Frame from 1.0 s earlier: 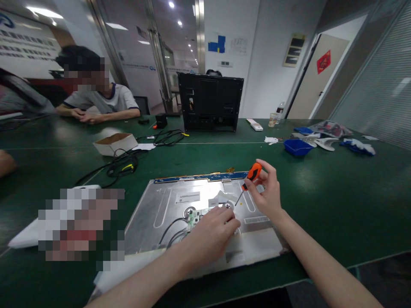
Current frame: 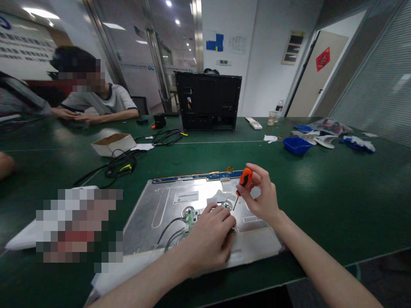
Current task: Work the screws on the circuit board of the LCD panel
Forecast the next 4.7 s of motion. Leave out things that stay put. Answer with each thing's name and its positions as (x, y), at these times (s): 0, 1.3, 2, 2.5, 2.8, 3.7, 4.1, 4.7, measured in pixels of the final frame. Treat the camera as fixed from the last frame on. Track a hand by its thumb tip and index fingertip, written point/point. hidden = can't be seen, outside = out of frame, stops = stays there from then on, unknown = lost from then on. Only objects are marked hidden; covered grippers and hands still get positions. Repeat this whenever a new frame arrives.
orange and black screwdriver: (243, 183) (242, 196) (241, 195) (241, 196) (241, 198) (238, 201) stops
right hand: (238, 186)/(245, 166) (237, 201)/(243, 178) (236, 200)/(241, 177) (237, 200)/(241, 177) (238, 205)/(244, 181) (234, 206)/(237, 185) (232, 208)/(240, 188) (229, 208)/(236, 188)

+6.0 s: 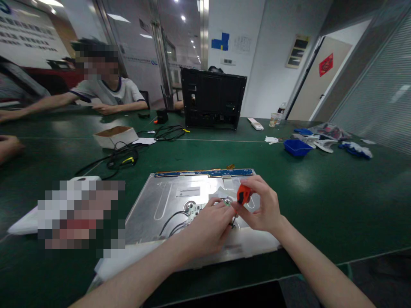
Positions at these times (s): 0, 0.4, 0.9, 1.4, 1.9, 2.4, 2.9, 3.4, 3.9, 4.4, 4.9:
right hand: (236, 201)/(238, 185) (242, 204)/(241, 183) (236, 200)/(236, 183) (237, 201)/(234, 182) (242, 203)/(238, 183) (237, 203)/(238, 183) (242, 208)/(238, 181) (238, 205)/(239, 185) (241, 206)/(238, 188) (243, 203)/(241, 188) (240, 202)/(235, 182)

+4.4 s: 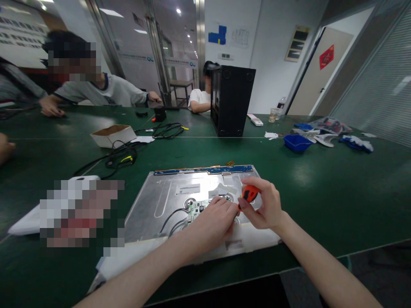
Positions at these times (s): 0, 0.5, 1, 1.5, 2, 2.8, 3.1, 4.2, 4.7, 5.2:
right hand: (243, 199)/(241, 184) (240, 199)/(234, 178) (241, 201)/(234, 180) (244, 202)/(240, 182) (239, 200)/(240, 181) (244, 200)/(241, 181) (237, 196)/(244, 179) (236, 199)/(234, 178) (238, 200)/(240, 176) (245, 200)/(240, 180)

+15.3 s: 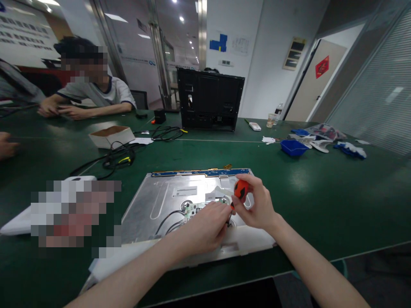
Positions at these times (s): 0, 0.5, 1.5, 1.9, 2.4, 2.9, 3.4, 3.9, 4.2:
right hand: (235, 197)/(235, 179) (235, 198)/(233, 181) (244, 201)/(234, 184) (243, 195)/(236, 182) (237, 193)/(236, 184) (241, 196)/(235, 181) (232, 200)/(233, 184) (240, 196)/(236, 181) (234, 200)/(233, 184)

